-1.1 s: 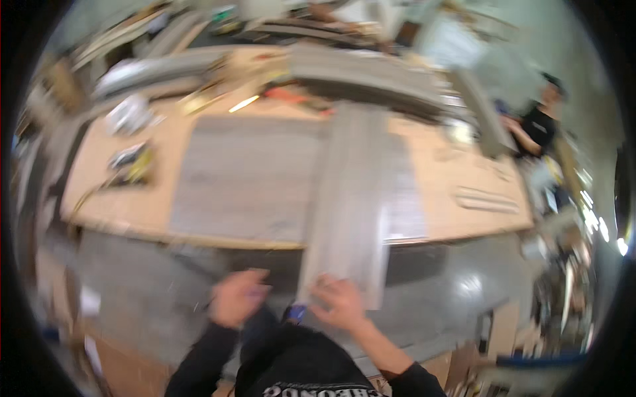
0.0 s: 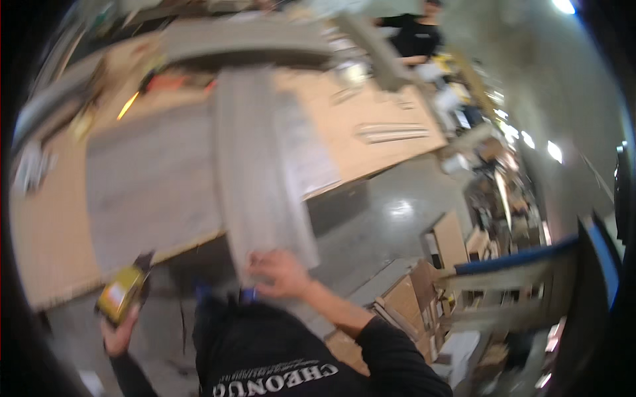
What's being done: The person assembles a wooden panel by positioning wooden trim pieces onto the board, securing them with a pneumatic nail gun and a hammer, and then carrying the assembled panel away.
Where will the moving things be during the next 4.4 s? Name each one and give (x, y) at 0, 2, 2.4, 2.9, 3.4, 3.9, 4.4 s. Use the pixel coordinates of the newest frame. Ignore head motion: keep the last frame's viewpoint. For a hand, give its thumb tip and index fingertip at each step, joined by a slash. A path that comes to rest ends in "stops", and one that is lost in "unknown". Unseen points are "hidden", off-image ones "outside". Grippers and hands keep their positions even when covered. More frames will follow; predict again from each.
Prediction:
long grey wooden panel with trim frame: (256, 174) (249, 177) (251, 175) (290, 169) (287, 187) (205, 207) (194, 173)
yellow pneumatic nail gun: (123, 291) (73, 255) hidden hidden hidden (47, 242) (47, 242)
left hand: (129, 312)/(122, 293) (96, 280)/(91, 268) (111, 175)/(104, 156) (181, 122)/(174, 115) (151, 192)/(142, 195) (88, 275)/(94, 278) (54, 205)/(59, 206)
right hand: (260, 286)/(249, 270) (257, 296)/(259, 291) (279, 274)/(281, 271) (363, 228)/(366, 224) (369, 212)/(370, 208) (363, 169)/(358, 170) (348, 112)/(342, 116)

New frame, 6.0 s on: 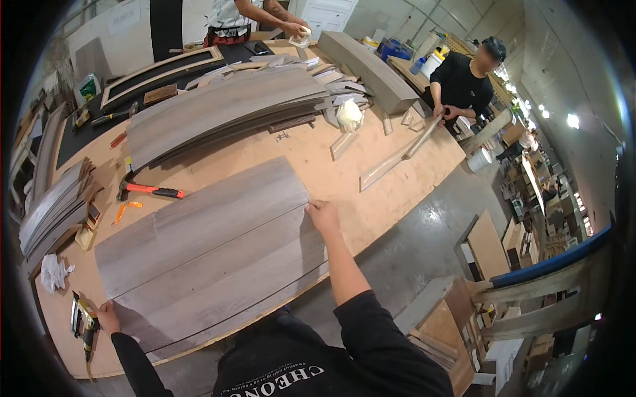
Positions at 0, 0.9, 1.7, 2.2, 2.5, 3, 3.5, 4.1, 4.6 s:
long grey wooden panel with trim frame: (214, 278) (220, 269) (217, 265) (216, 269) (218, 269) (218, 268) (216, 270) (218, 272) (204, 279)
left hand: (107, 300)/(107, 302) (120, 332)/(122, 335) (125, 344)/(123, 341) (120, 338)/(124, 344) (124, 347)/(123, 344) (113, 331)/(116, 335) (112, 318)/(110, 320) (235, 304)/(220, 287) (160, 336)/(136, 330)
right hand: (309, 204)/(314, 201) (328, 236)/(332, 233) (330, 244)/(332, 241) (330, 242)/(331, 241) (333, 244)/(335, 241) (326, 234)/(329, 231) (315, 222)/(320, 216) (196, 240)/(202, 228) (156, 258)/(160, 246)

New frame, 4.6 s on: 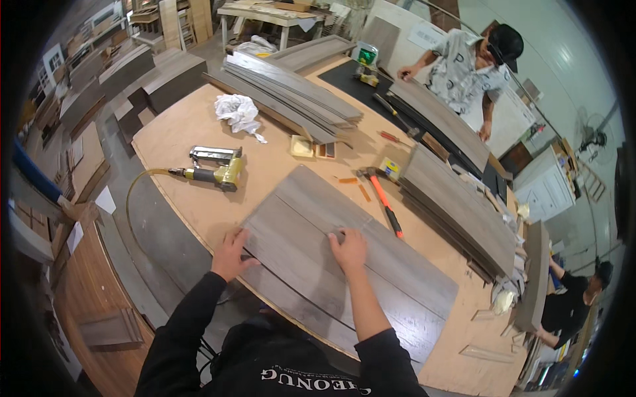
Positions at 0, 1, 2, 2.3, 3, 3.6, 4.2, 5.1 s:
long grey wooden panel with trim frame: (323, 278) (339, 287) stops
yellow pneumatic nail gun: (219, 169) (212, 194) (220, 234) (223, 229) (241, 201) (261, 182) (263, 180) (259, 268)
left hand: (257, 262)/(250, 236) (203, 204)/(210, 187) (209, 245)/(213, 226) (212, 238)/(214, 223) (230, 210)/(223, 197) (250, 190)/(244, 177) (252, 190)/(247, 178) (251, 277)/(251, 268)
right hand: (332, 235)/(343, 232) (258, 265)/(262, 241) (314, 278)/(320, 263) (315, 276)/(321, 262) (356, 277)/(371, 265) (356, 278)/(372, 265) (354, 277)/(369, 264) (415, 350)/(429, 333)

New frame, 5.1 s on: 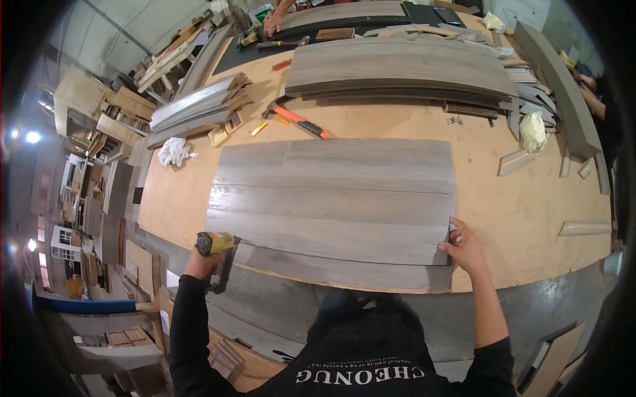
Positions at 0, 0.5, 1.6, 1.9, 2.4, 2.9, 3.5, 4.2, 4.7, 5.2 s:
yellow pneumatic nail gun: (216, 245) (244, 253) (307, 263) (309, 263) (397, 273) (405, 270) (404, 245) (417, 216) (416, 208) (411, 210)
left hand: (221, 255)/(220, 249) (249, 263)/(242, 256) (307, 278)/(304, 263) (308, 276)/(305, 266) (393, 290)/(395, 273) (401, 286)/(401, 272) (400, 262)/(398, 244) (416, 231)/(409, 217) (415, 225)/(409, 211) (409, 224)/(402, 209)
right hand: (442, 249)/(452, 219) (440, 256)/(452, 220) (437, 255)/(445, 218) (438, 254)/(445, 217) (426, 213)/(438, 180) unknown

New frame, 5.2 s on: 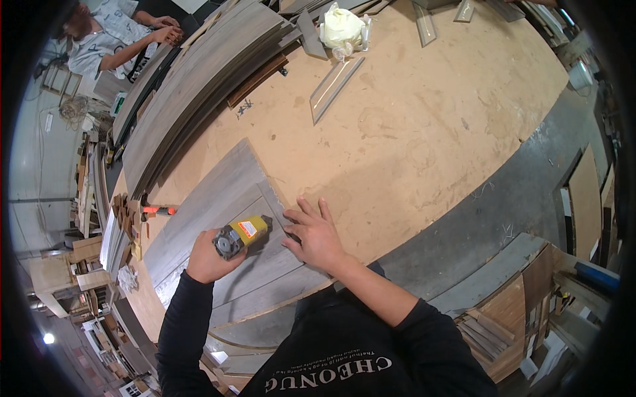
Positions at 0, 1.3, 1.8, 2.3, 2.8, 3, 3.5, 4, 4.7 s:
yellow pneumatic nail gun: (241, 235) (228, 199) (227, 201) (224, 194) (188, 238) (187, 247) (185, 243) (168, 263) (165, 266)
left hand: (245, 250)/(235, 239) (230, 217)/(224, 203) (227, 219)/(222, 200) (225, 210)/(221, 197) (191, 254)/(184, 246) (191, 261)/(186, 257) (190, 258)/(186, 252) (174, 276)/(170, 270) (169, 278)/(164, 272)
right hand: (287, 244)/(288, 230) (267, 215)/(270, 198) (268, 214)/(270, 198) (269, 213)/(271, 195) (240, 222)/(238, 202) (228, 223)/(226, 213) (228, 222)/(230, 213) (230, 217)/(232, 208) (199, 239)/(199, 235)

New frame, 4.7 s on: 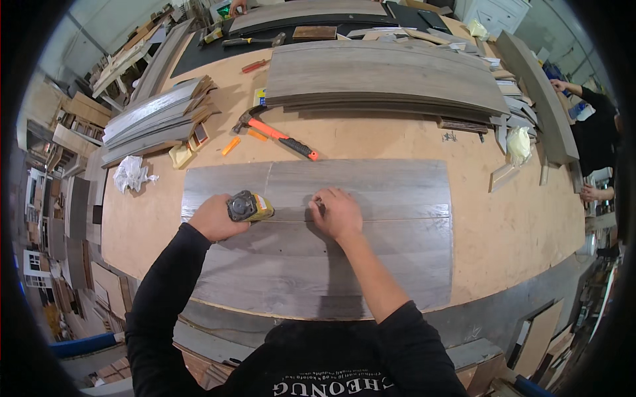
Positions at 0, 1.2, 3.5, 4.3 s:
long grey wooden panel with trim frame: (310, 258) (310, 258) (338, 249) (434, 244)
yellow pneumatic nail gun: (249, 207) (197, 206) (149, 220) hidden
left hand: (247, 226)/(234, 212) (196, 221)/(192, 214) (161, 229)/(164, 237) (281, 68)/(289, 66)
right hand: (314, 204)/(317, 200) (322, 201)/(324, 198) (510, 229)/(500, 232) (491, 223)/(485, 222)

